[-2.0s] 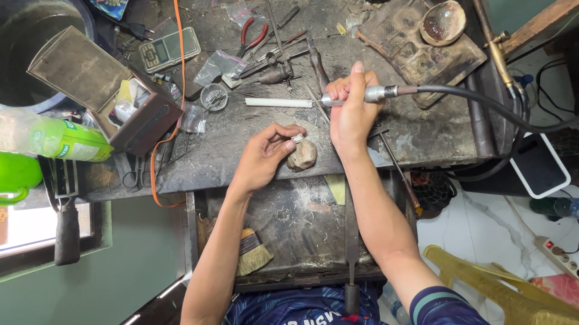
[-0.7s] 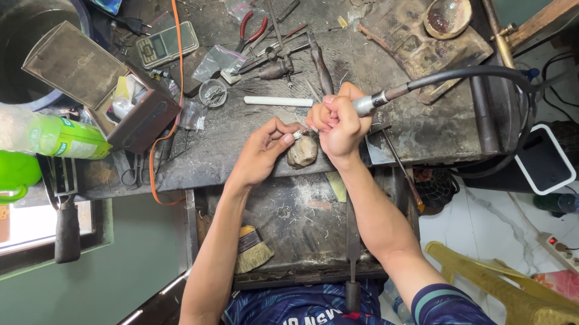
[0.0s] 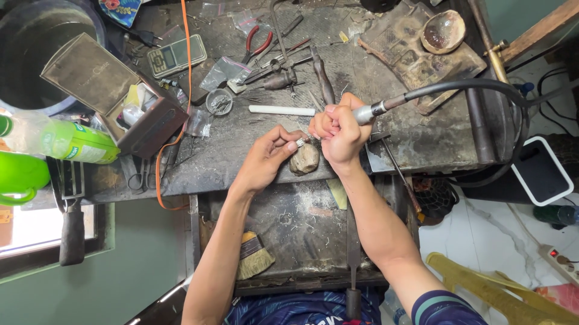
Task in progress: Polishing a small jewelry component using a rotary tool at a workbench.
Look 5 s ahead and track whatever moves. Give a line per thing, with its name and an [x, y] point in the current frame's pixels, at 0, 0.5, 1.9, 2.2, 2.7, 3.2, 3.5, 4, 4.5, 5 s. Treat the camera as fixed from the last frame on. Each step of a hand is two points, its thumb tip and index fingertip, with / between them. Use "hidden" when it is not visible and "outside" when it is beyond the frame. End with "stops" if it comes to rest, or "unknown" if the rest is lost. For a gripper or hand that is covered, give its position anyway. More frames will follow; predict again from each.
silver rotary tool handpiece with black flexible shaft: [361, 115] [360, 115] [357, 112] [355, 111] [356, 111] [380, 110] [382, 108] [387, 105] [379, 98] [371, 96]
left hand: [296, 144]/[297, 141] [296, 145]/[297, 141] [297, 144]/[297, 143] [297, 144]/[297, 143] [297, 144]/[297, 144] [296, 146]/[298, 140] [297, 147]/[300, 133] [299, 153]/[296, 123] [296, 146]/[292, 120] [297, 145]/[296, 123]
right hand: [327, 108]/[339, 123] [327, 109]/[338, 124] [322, 108]/[336, 123] [320, 109]/[334, 123] [321, 109]/[335, 122] [346, 100]/[356, 116] [348, 96]/[359, 113] [354, 90]/[363, 110] [365, 69]/[358, 94] [358, 69]/[351, 93]

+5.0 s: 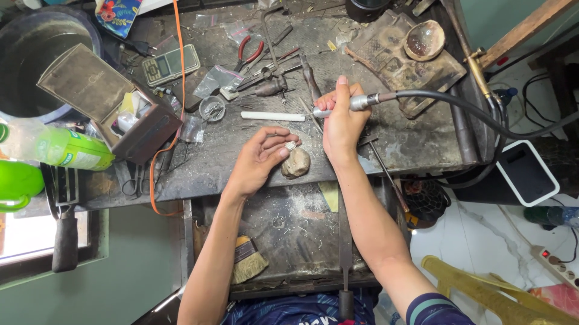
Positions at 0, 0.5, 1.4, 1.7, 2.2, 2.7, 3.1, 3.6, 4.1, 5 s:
silver rotary tool handpiece with black flexible shaft: [356, 103] [362, 108] [358, 117] [361, 115] [363, 116] [359, 116] [353, 116] [346, 118] [343, 122] [335, 123]
left hand: [287, 151]/[287, 129] [289, 152]/[287, 131] [288, 152]/[288, 135] [287, 152]/[289, 135] [286, 152]/[289, 136] [286, 153]/[286, 133] [286, 150]/[289, 139] [285, 151]/[288, 145] [286, 148]/[287, 146] [287, 149]/[288, 151]
right hand: [344, 78]/[337, 101] [350, 81]/[343, 106] [325, 107]/[335, 125] [328, 106]/[339, 124] [331, 105]/[342, 123] [326, 107]/[338, 125] [321, 106]/[333, 124] [315, 112]/[327, 127] [310, 116]/[323, 131] [303, 122]/[318, 134]

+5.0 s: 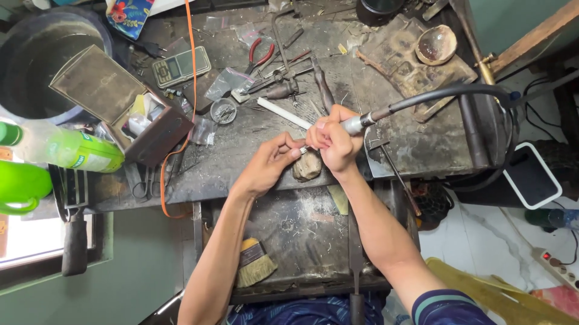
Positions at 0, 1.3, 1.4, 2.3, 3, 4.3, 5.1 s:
silver rotary tool handpiece with black flexible shaft: [351, 125] [352, 120] [353, 120] [374, 115] [372, 105] [362, 121] [361, 123]
right hand: [318, 125]/[333, 137] [320, 121]/[334, 132] [319, 122]/[335, 132] [342, 104]/[350, 122] [350, 86]/[352, 105] [329, 115]/[342, 130] [328, 118]/[341, 132]

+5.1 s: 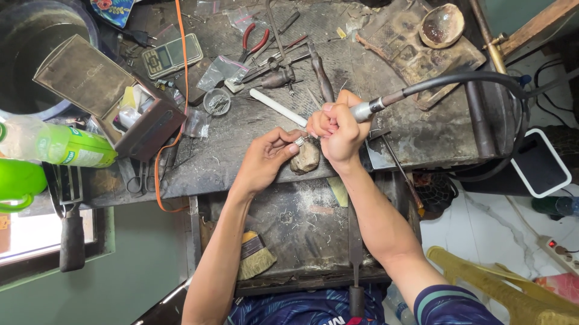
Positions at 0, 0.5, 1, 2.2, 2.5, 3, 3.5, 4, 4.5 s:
silver rotary tool handpiece with black flexible shaft: [359, 112] [353, 112] [351, 115] [359, 113] [356, 113] [348, 114] [356, 114] stops
right hand: [325, 107]/[339, 122] [317, 111]/[334, 124] [314, 119]/[333, 129] [322, 115]/[339, 126] [319, 116]/[337, 127] [310, 124]/[329, 131] [319, 121]/[338, 129] [321, 125]/[341, 130] [321, 125]/[340, 129]

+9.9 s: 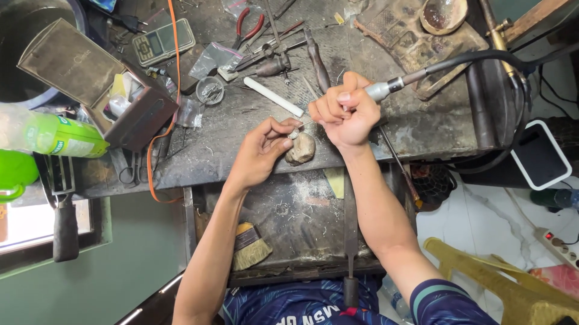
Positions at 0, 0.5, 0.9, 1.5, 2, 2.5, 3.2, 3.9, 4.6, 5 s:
small silver ring: [294, 135] [286, 131] [279, 133] [279, 134] [282, 136] [285, 133] [286, 134] stops
left hand: [289, 141]/[288, 133] [279, 126]/[290, 121] [273, 123]/[288, 119] [270, 122]/[288, 121] [276, 124]/[291, 122] [283, 129]/[293, 118] [294, 144]/[294, 121] stops

